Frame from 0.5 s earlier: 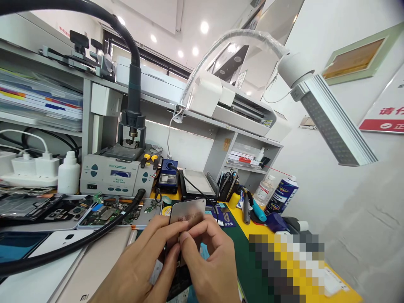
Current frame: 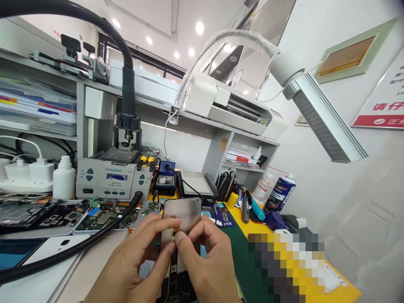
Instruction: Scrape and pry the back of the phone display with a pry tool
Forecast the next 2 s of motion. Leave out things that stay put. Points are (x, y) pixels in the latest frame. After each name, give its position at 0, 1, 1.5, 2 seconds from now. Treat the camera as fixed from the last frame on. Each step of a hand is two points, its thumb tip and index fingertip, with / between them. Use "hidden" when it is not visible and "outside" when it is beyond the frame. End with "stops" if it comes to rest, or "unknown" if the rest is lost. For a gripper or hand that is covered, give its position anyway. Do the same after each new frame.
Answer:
phone display panel with silver back: (181, 244) (183, 252) (185, 253) (183, 256)
left hand: (165, 236)/(173, 225) (170, 237)/(175, 224) (175, 234)/(167, 206) unknown
right hand: (177, 231)/(189, 252) (178, 226)/(199, 206) (177, 229)/(196, 200) (181, 230)/(196, 199)

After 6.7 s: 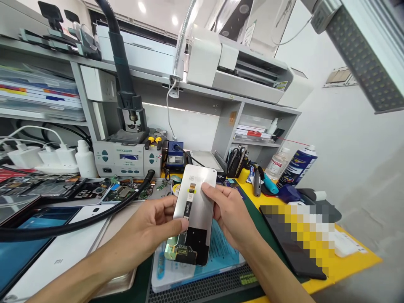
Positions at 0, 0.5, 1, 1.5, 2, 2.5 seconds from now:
phone display panel with silver back: (193, 215) (184, 208) (182, 214) stops
right hand: (191, 187)/(196, 200) (179, 212)/(181, 204) (180, 217)/(177, 217) (177, 216)/(172, 214) (176, 217)/(171, 213) (172, 217)/(170, 212)

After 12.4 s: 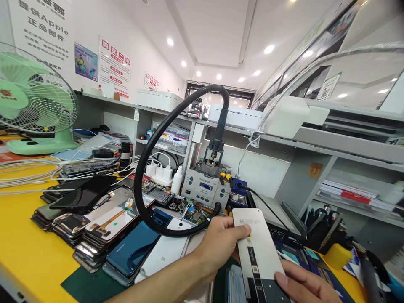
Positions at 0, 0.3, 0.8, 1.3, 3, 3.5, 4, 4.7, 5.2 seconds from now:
phone display panel with silver back: hidden hidden (253, 261) (251, 259) (253, 255) (248, 261) (273, 242) (273, 244) (266, 247)

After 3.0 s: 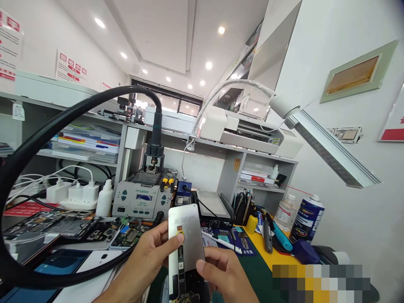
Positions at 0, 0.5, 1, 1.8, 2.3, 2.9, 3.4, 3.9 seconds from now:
phone display panel with silver back: (186, 255) (183, 262) (203, 234) (204, 235) (198, 242) (199, 241) (190, 290) (196, 302)
right hand: (186, 263)/(187, 278) (181, 268)/(191, 286) (206, 243)/(199, 252) (206, 244)/(200, 257) (199, 248)/(197, 257) (201, 251)/(197, 257) (204, 269)/(203, 278) (202, 270)/(194, 277)

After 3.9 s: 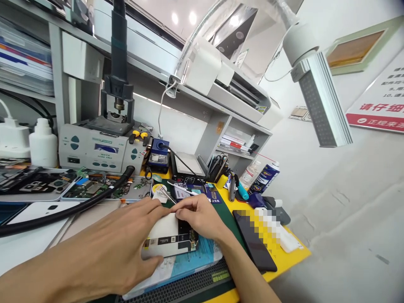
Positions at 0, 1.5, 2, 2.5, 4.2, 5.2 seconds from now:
phone display panel with silver back: (167, 237) (152, 241) (152, 241) (152, 241) (152, 241) (157, 237)
metal tweezers: (169, 196) (172, 201) (169, 193) (175, 187) (174, 191) (174, 191)
left hand: (154, 250)/(167, 224) (163, 199)/(159, 192) (161, 197)/(162, 189) (170, 191)/(170, 182) (152, 216)/(144, 231) (146, 230)/(152, 221)

